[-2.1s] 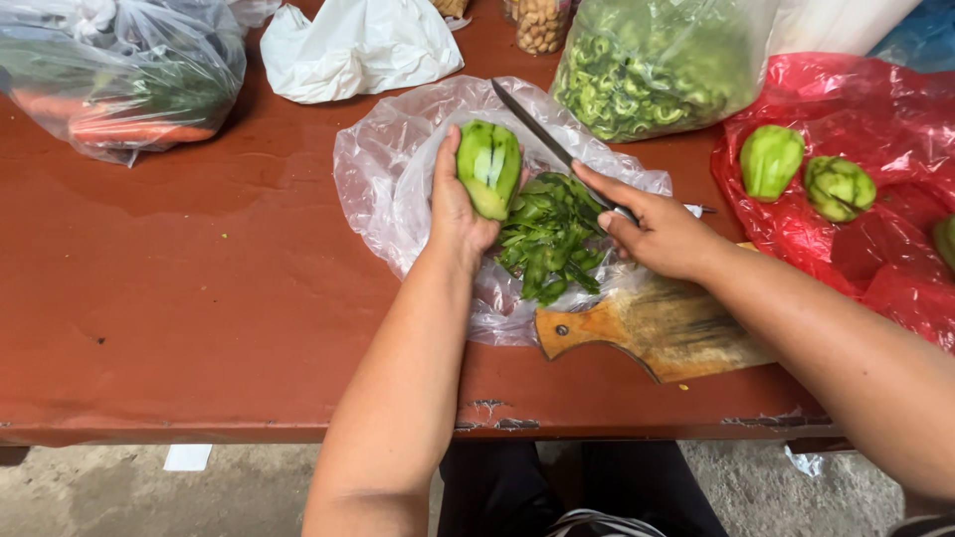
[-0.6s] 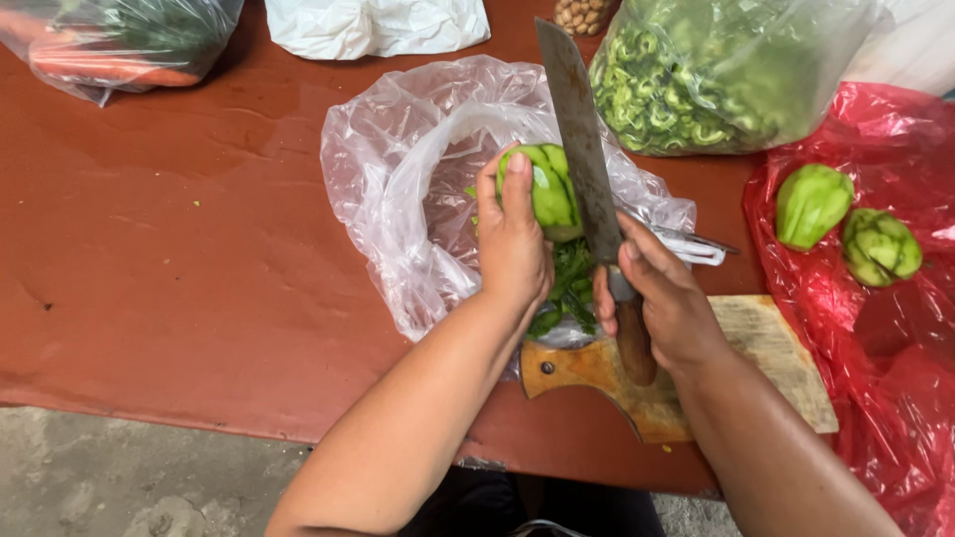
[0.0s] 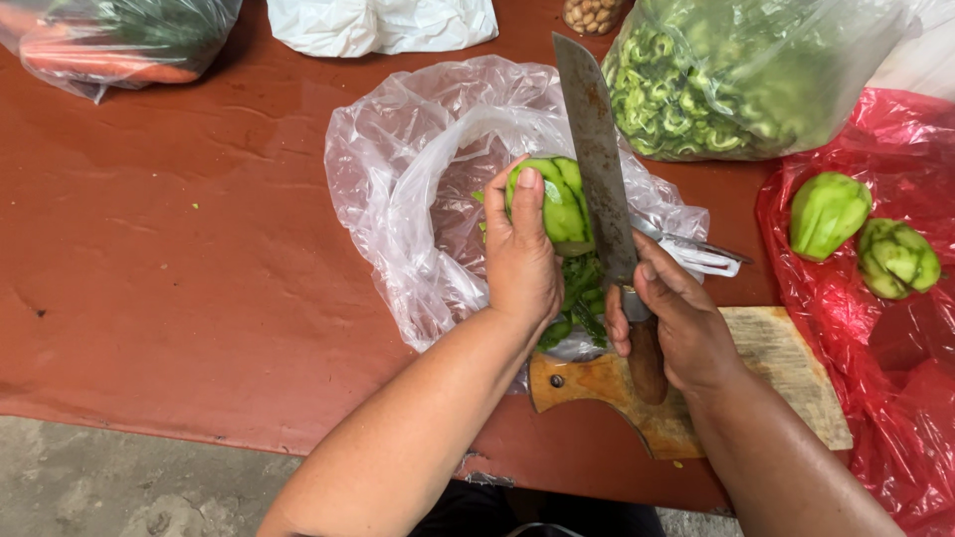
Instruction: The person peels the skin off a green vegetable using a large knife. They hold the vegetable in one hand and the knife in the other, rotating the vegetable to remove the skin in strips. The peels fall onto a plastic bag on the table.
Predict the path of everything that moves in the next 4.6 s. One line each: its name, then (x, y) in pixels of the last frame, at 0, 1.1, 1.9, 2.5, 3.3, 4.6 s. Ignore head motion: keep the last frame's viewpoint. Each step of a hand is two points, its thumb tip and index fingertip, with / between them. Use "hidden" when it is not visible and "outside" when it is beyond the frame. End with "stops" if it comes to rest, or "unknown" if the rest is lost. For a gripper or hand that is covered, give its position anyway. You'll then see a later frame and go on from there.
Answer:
large knife with wooden handle: (609, 221) (610, 206) (580, 210) (596, 211) (642, 196) (679, 190)
green chayote with dark grooves: (552, 203) (562, 208) (554, 205) (566, 210) (587, 201) (595, 203)
left hand: (523, 178)/(532, 162) (546, 186)/(541, 170) (526, 193)/(515, 170) (549, 198)/(530, 175) (631, 238)/(561, 159) (623, 222)/(569, 157)
right hand: (645, 266)/(613, 226) (642, 261)/(612, 228) (612, 288)/(607, 226) (621, 278)/(611, 232) (668, 250)/(637, 207) (686, 238)/(671, 195)

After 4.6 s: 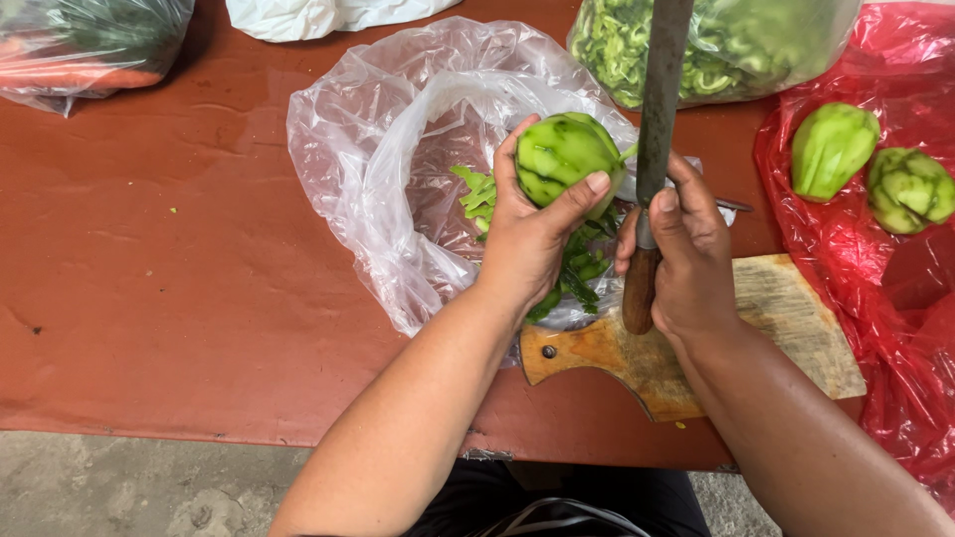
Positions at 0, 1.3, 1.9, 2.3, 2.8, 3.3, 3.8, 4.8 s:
large knife with wooden handle: (655, 142) (616, 160) (605, 162) (606, 158) (610, 157) (575, 157) (566, 161) (592, 144)
green chayote with dark grooves: (567, 164) (565, 181) (559, 177) (561, 178) (571, 183) (561, 166) stops
left hand: (595, 182)/(538, 118) (595, 241)/(569, 132) (582, 234)/(560, 127) (582, 237)/(559, 130) (596, 244)/(575, 133) (593, 216)/(544, 120) (596, 218)/(542, 123) (594, 220)/(551, 136)
right hand: (663, 193)/(648, 149) (654, 206)/(615, 163) (647, 210)/(610, 164) (644, 209)/(611, 163) (648, 205)/(615, 158) (609, 231)/(603, 170) (601, 230)/(600, 168) (620, 211)/(610, 165)

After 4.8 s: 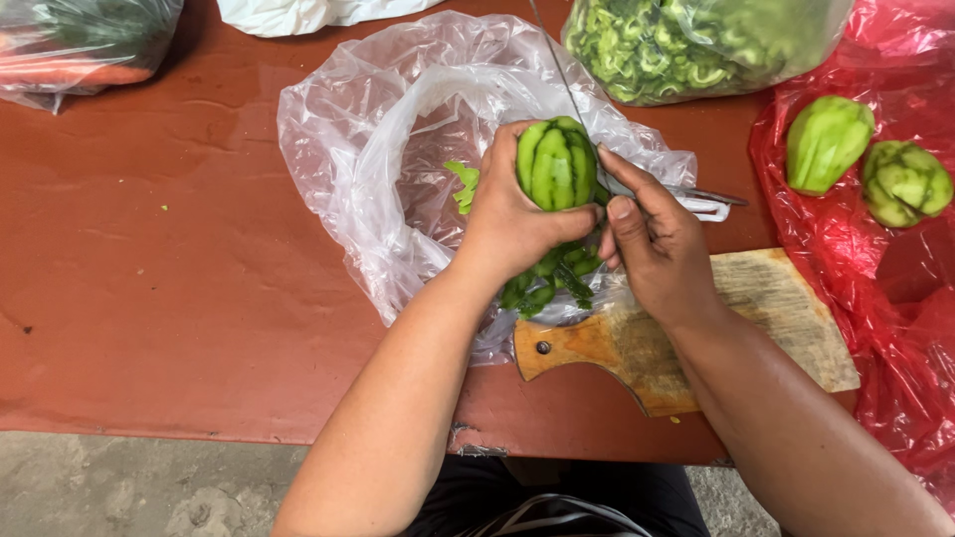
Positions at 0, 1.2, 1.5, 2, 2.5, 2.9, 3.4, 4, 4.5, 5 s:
large knife with wooden handle: (586, 137) (639, 135) (620, 147) (655, 132) (526, 150) (327, 230) (230, 287) (152, 312) (170, 266) hidden
green chayote with dark grooves: (555, 164) (558, 159) (554, 162) (552, 162) (501, 228) (506, 226) (600, 203) (946, 244) stops
large green chayote: hidden hidden hidden hidden outside outside outside (632, 191) (668, 126) (558, 121)
left hand: (589, 214)/(545, 129) (583, 203)/(533, 103) (577, 206)/(536, 103) (573, 175)/(524, 102) (476, 219)/(484, 156) (531, 269)/(492, 153) (590, 247)/(580, 165) (591, 197)/(652, 165) (654, 184)/(659, 90) (464, 77)/(564, 97)
right hand: (614, 205)/(605, 158) (651, 174)/(624, 147) (648, 194)/(615, 153) (679, 172)/(638, 151) (545, 191)/(528, 178) (340, 255)/(331, 241) (234, 320)/(235, 293) (145, 348)/(153, 313) (175, 314)/(181, 283) (483, 169)/(453, 156)

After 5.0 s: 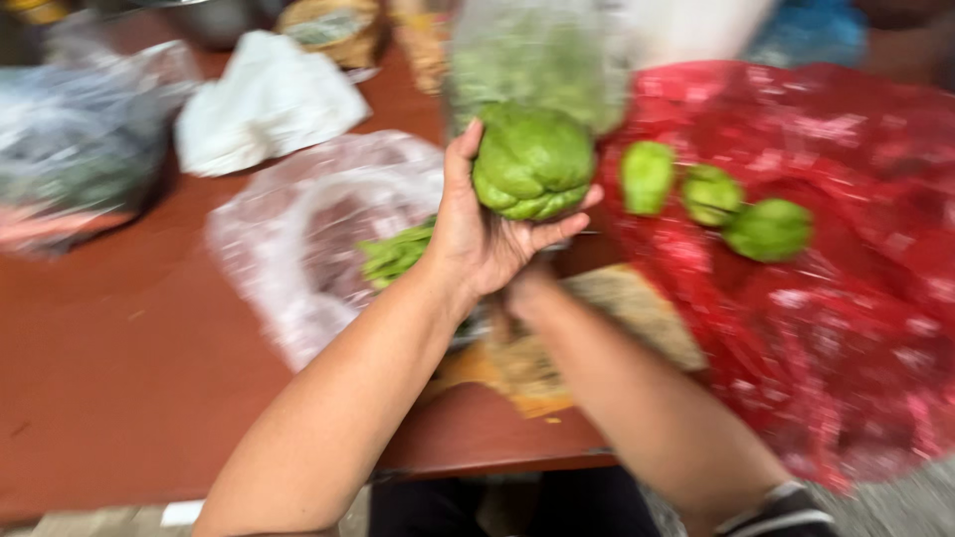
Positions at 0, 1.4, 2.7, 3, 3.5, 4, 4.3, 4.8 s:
large knife with wooden handle: hidden (554, 258) (539, 238) (543, 230) (600, 169) (537, 232) (543, 224) (553, 183)
large green chayote: (533, 161) (556, 230) (571, 228) (574, 232) (589, 207) (541, 216) stops
left hand: (469, 118)/(561, 133) (556, 286)/(543, 203) (569, 284)/(548, 197) (569, 282)/(556, 203) (560, 217)/(507, 166) (507, 176)/(516, 175) (512, 181)/(512, 178) (523, 187)/(509, 173)
right hand: (490, 199)/(462, 187) (590, 301)/(590, 224) (580, 277)/(586, 212) (583, 275)/(586, 204) (630, 242)/(642, 184) (586, 282)/(589, 199) (586, 275)/(588, 201) (597, 257)/(597, 199)

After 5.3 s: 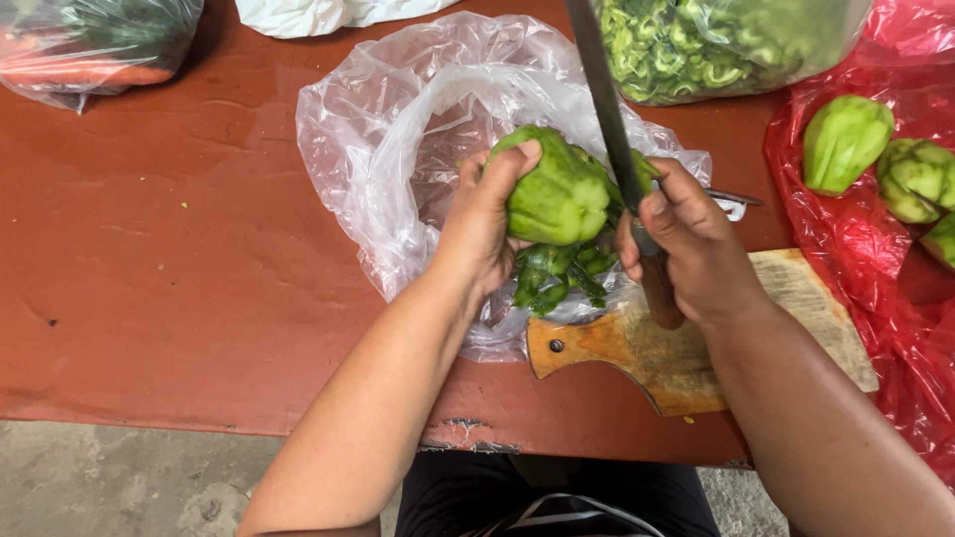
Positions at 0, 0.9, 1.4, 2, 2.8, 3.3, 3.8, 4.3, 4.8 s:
large knife with wooden handle: (619, 157) (525, 233) (528, 222) (524, 232) (529, 214) (535, 205) (536, 196) (541, 200) (551, 180)
large green chayote: (549, 186) (519, 174) (519, 181) (522, 184) (538, 206) (543, 214) (543, 218) (537, 223) (533, 229)
left hand: (526, 148)/(512, 148) (478, 126)/(492, 118) (474, 130)/(490, 127) (478, 134)/(491, 135) (506, 144)/(514, 146) (520, 146)/(536, 159) (528, 149)/(547, 159) (531, 149)/(541, 150) (526, 156)/(547, 149)
right hand: (652, 197)/(623, 176) (581, 281)/(562, 210) (578, 274)/(562, 211) (575, 278)/(562, 209) (582, 263)/(575, 198) (583, 253)/(578, 186) (587, 247)/(582, 181) (596, 248)/(587, 172) (602, 241)/(587, 174)

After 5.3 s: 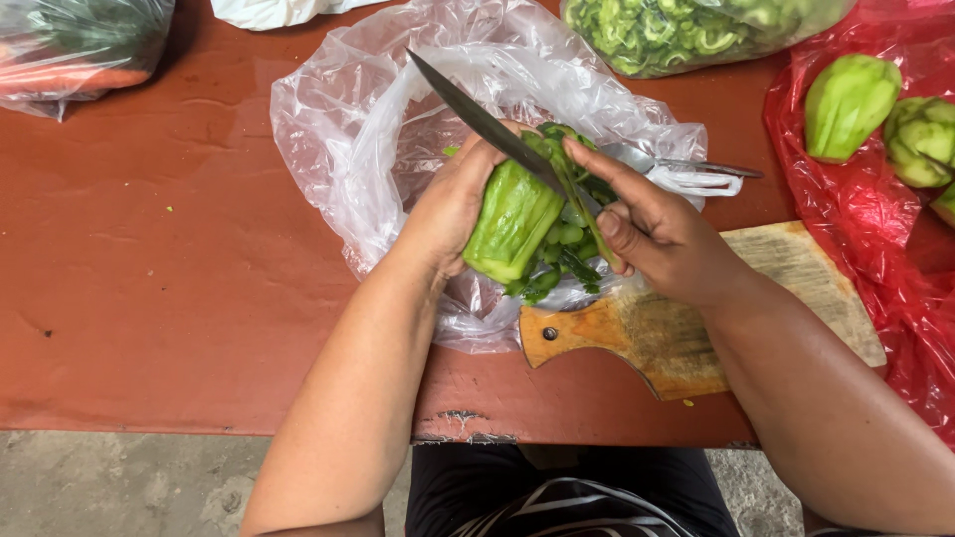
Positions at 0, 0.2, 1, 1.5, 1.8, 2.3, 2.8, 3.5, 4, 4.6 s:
large knife with wooden handle: (537, 164) (534, 161) (530, 183) (522, 198) (519, 196) (514, 196) (518, 172) (560, 129) (574, 132) (514, 201)
large green chayote: (515, 213) (511, 216) (502, 222) (497, 221) (490, 231) (491, 230) (504, 227) (484, 171) (482, 156) (492, 154)
left hand: (504, 138)/(530, 129) (507, 140)/(536, 136) (502, 137)/(538, 152) (511, 228)/(519, 154) (501, 243)/(523, 155) (506, 243)/(524, 137) (516, 259)/(540, 149) (469, 129)/(482, 107) (434, 111)/(485, 114) (452, 122)/(459, 100)
right hand: (598, 222)/(576, 152) (595, 218)/(569, 153) (594, 228)/(565, 173) (588, 239)/(561, 167) (577, 238)/(552, 181) (580, 237)/(550, 185) (581, 219)/(551, 178) (608, 195)/(581, 145) (599, 200)/(591, 126) (571, 250)/(550, 183)

